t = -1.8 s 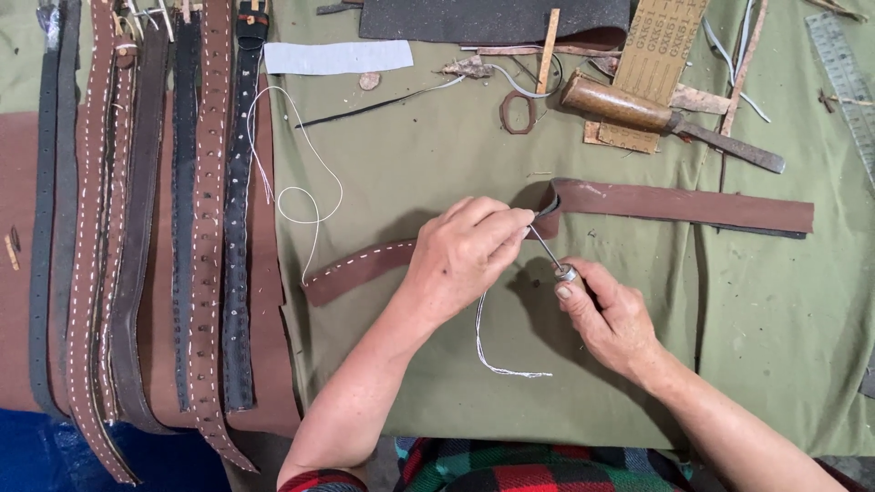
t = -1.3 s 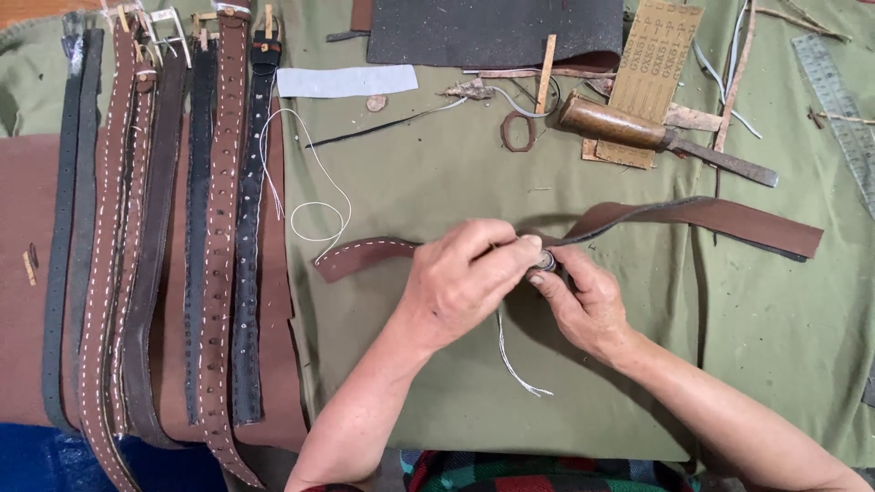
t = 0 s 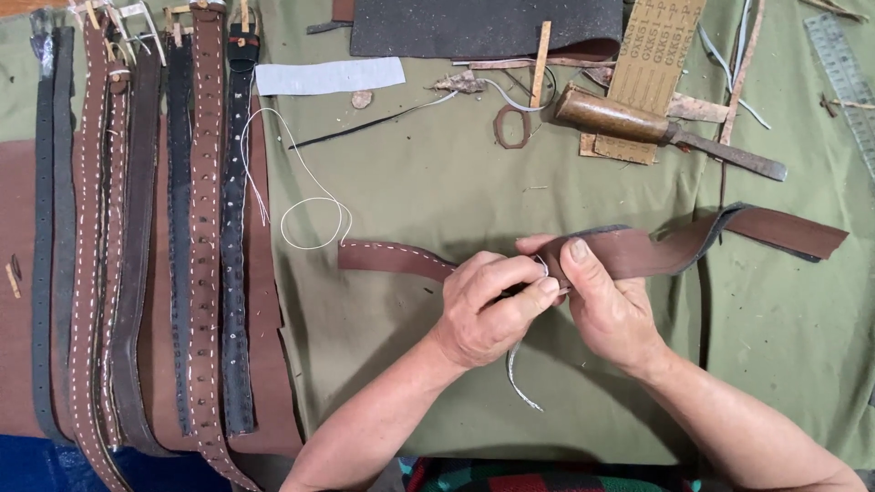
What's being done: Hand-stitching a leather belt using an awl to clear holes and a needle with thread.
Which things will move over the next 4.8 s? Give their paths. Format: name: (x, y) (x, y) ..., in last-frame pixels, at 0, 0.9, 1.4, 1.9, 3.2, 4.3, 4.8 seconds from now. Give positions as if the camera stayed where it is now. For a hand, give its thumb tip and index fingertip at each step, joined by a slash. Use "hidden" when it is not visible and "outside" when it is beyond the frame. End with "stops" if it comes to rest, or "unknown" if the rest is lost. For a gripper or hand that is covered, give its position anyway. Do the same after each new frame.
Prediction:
brown leather strap, partly stitched: (563, 256) (568, 250) (561, 248) (563, 238) (540, 232) (574, 286) (585, 299)
white stitching thread: (511, 364) (504, 345) (506, 362) (515, 325) (502, 323) (527, 410) (527, 432)
left hand: (541, 285)/(558, 286) (546, 272)/(559, 276) (546, 278)/(560, 279) (550, 264)/(560, 269) (534, 264)/(539, 266) (534, 315)/(544, 315) (541, 332)/(555, 333)
right hand: (571, 247)/(522, 245) (582, 238)/(537, 241) (565, 227)/(550, 292) (574, 227)/(569, 282) (541, 208)/(520, 261) (555, 261)/(545, 318) (577, 273)/(540, 300)

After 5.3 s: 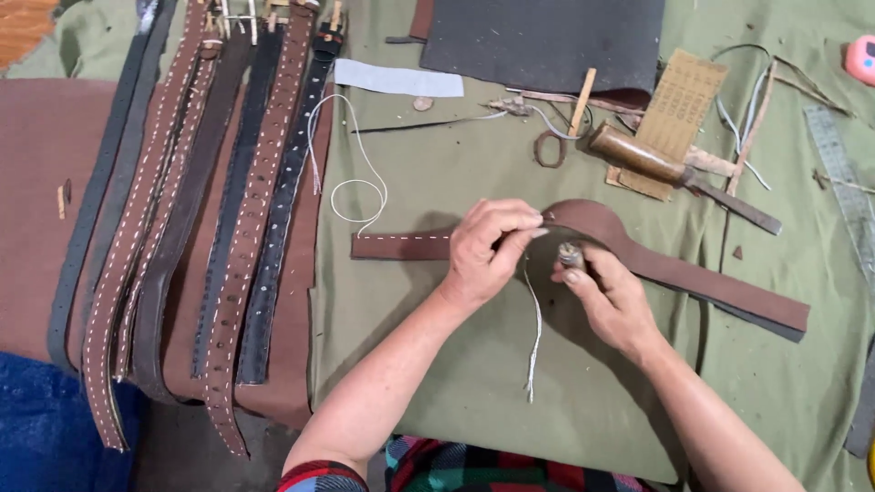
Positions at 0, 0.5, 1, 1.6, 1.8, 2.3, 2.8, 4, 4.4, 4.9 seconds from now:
stitching awl: (569, 256) (582, 256) (577, 261) (573, 270) stops
white stitching thread: (537, 314) (539, 302) (543, 301) (536, 298) stops
left hand: (538, 223)/(541, 216) (552, 234)/(547, 217) (535, 219)/(540, 216) (525, 211)/(533, 193) (528, 215)/(542, 202) (527, 215)/(547, 211) (529, 216)/(547, 212) (531, 220)/(533, 206) (531, 221)/(549, 209) (526, 219)/(536, 214)
right hand: (564, 272)/(564, 255) (586, 269)/(573, 268) (581, 273)/(570, 268) (575, 281)/(564, 280) (573, 282)/(559, 284) (574, 280)/(560, 287) (580, 278)/(561, 287) (577, 276)/(561, 291) stops

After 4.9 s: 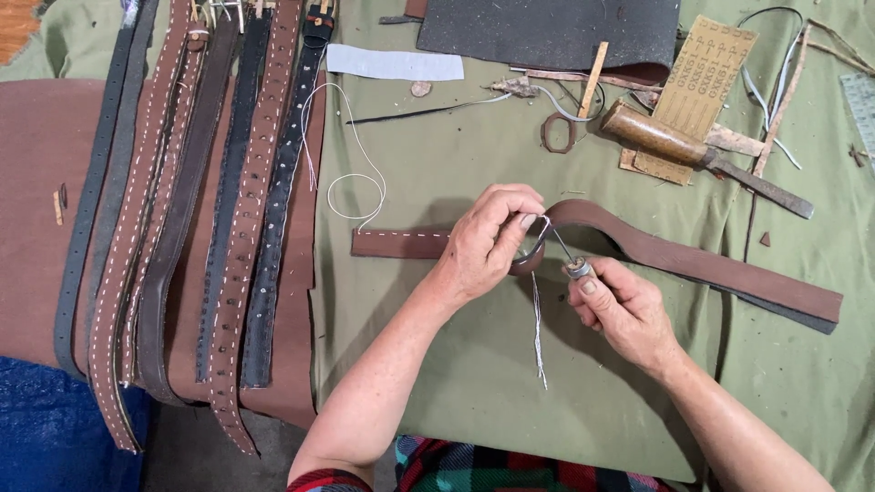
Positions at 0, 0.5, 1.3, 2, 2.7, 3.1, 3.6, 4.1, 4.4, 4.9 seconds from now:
brown leather strap, partly stitched: (566, 212) (567, 209) (566, 206) (562, 211) (550, 226) (565, 206) (576, 202) (582, 212) stops
right hand: (582, 277)/(564, 293) (584, 274)/(566, 292) (587, 270)/(569, 292) (578, 276)/(568, 291) (569, 288)/(560, 295) (580, 275)/(565, 293) (571, 272)/(564, 288) (574, 269)/(559, 295) (570, 282)/(568, 286) (570, 292)/(551, 295)

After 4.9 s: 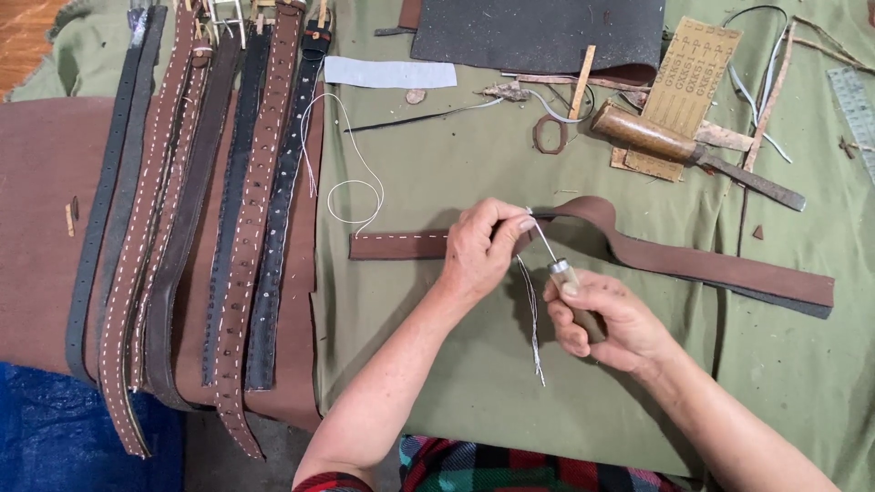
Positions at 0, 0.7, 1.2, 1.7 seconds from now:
left hand: (528, 215)/(525, 217) (536, 221)/(530, 214) (539, 228)/(533, 195) (549, 241)/(536, 201)
right hand: (565, 287)/(547, 291) (571, 289)/(554, 287) (583, 274)/(561, 289) (571, 287)/(558, 294)

